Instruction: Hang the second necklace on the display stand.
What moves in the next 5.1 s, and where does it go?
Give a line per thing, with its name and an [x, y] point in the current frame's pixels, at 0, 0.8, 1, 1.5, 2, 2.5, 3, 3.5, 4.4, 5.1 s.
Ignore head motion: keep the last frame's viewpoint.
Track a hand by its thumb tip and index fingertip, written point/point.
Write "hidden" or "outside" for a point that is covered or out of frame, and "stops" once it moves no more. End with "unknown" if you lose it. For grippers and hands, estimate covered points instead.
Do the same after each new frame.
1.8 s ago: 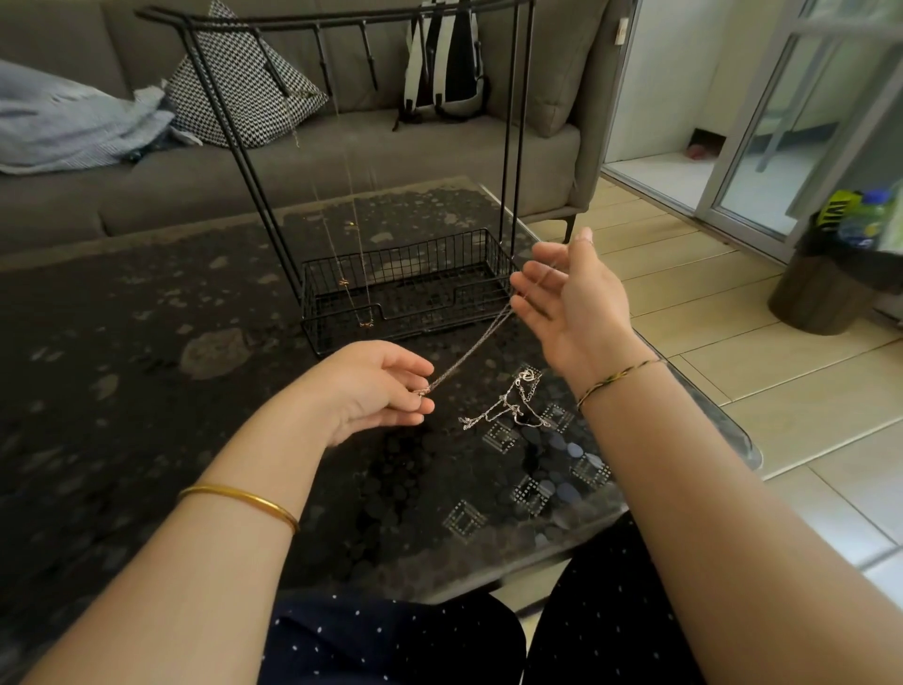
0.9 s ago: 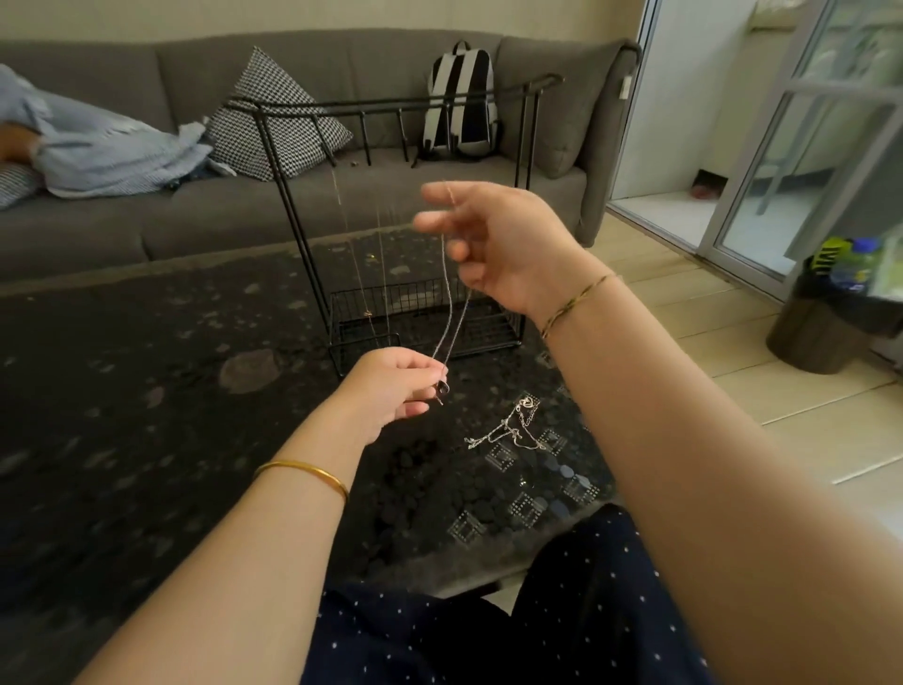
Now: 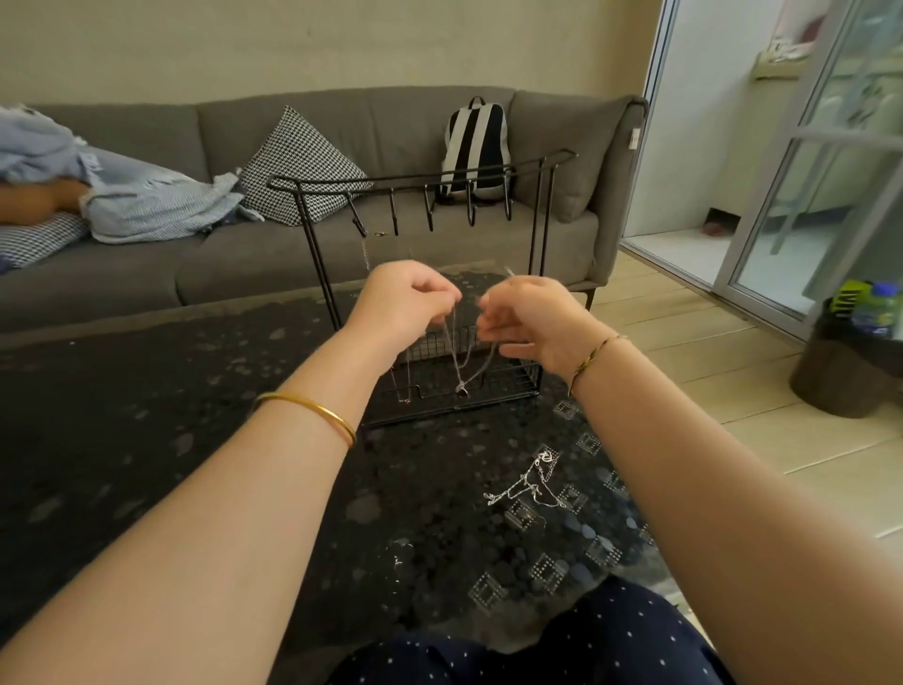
silver necklace with small dark pendant: [466, 346] [442, 356] [458, 344] [431, 298] [438, 285] [438, 306] stops
silver necklace with openwork pendant: [531, 482] [531, 482] [531, 482] [531, 482] [531, 482] [531, 482] [531, 482] [530, 475] [530, 463] [512, 448]
left hand: [447, 295]/[465, 294] [449, 250]/[463, 236] [438, 250]/[448, 236] [426, 199]/[432, 197] [413, 184]/[423, 188] [412, 210]/[414, 211] [411, 209]/[418, 206] [491, 392]/[491, 392] [490, 419]/[506, 427] [455, 424]/[475, 406]
right hand: [484, 312]/[476, 303] [455, 271]/[446, 277] [445, 257]/[443, 266] [441, 200]/[440, 211] [449, 196]/[450, 196] [447, 215]/[451, 222] [458, 226]/[460, 230] [538, 384]/[534, 390] [525, 433]/[530, 437] [566, 374]/[567, 376]

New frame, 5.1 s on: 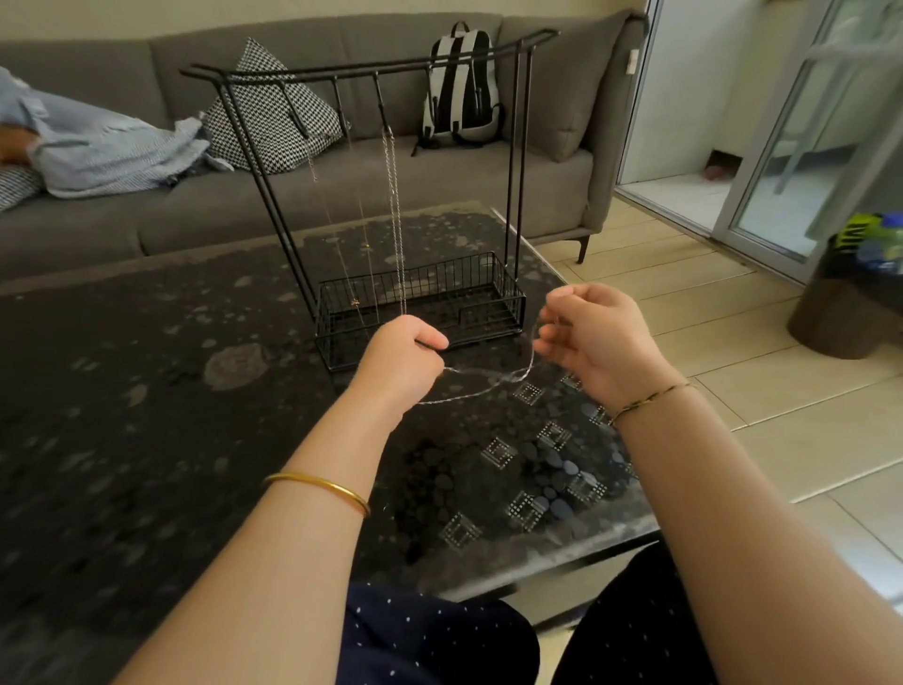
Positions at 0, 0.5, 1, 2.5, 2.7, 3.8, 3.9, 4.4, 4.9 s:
silver necklace with openwork pendant: [487, 381] [472, 375] [480, 391] [486, 358] [496, 368] [473, 348] [472, 347] [484, 343] [481, 349]
left hand: [426, 359]/[447, 339] [396, 339]/[413, 359] [489, 346]/[501, 335] [446, 328]/[462, 324] [442, 350]/[454, 349] [468, 272]/[478, 277] [459, 268]/[471, 270] [441, 252]/[461, 244] [442, 247]/[462, 245]
right hand: [547, 298]/[548, 299] [556, 329]/[560, 311] [510, 310]/[506, 293] [520, 317]/[513, 325] [533, 288]/[527, 296] [488, 276]/[479, 260] [493, 279]/[481, 265] [490, 273]/[493, 259] [487, 260]/[456, 278]

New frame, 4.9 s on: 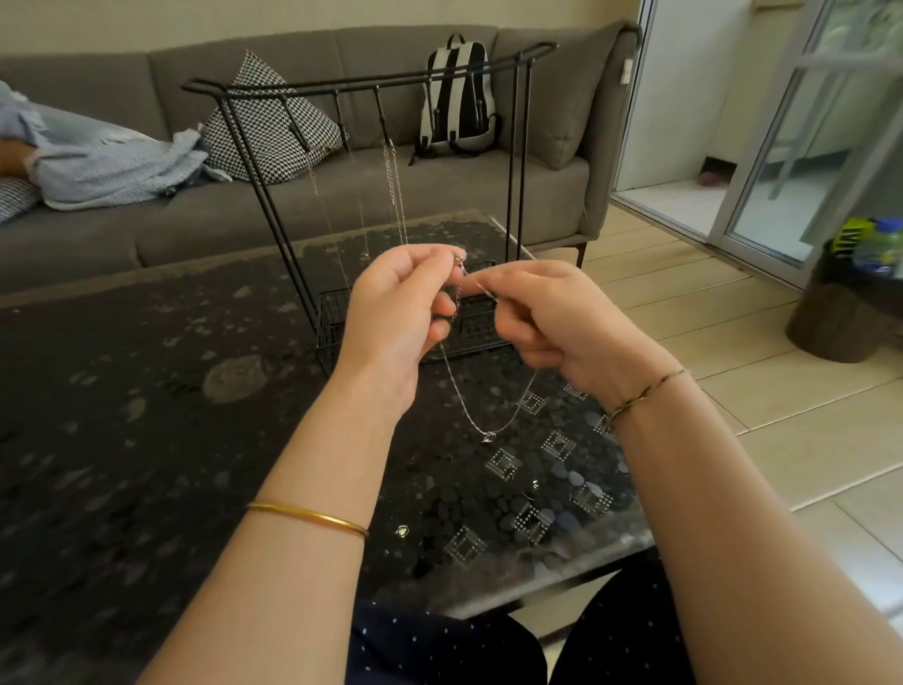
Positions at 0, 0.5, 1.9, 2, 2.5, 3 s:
silver necklace with openwork pendant: [485, 360] [469, 361] [464, 206] [458, 212] [458, 226] [459, 225]
left hand: [445, 258]/[465, 256] [445, 259]/[459, 259] [407, 90]/[408, 96] [406, 100]/[407, 108] [423, 120]/[412, 120] [429, 127]/[411, 125]
right hand: [489, 271]/[459, 288] [488, 260]/[474, 271] [501, 103]/[492, 119] [507, 122]/[494, 137] [489, 140]/[482, 159] [481, 149]/[475, 164]

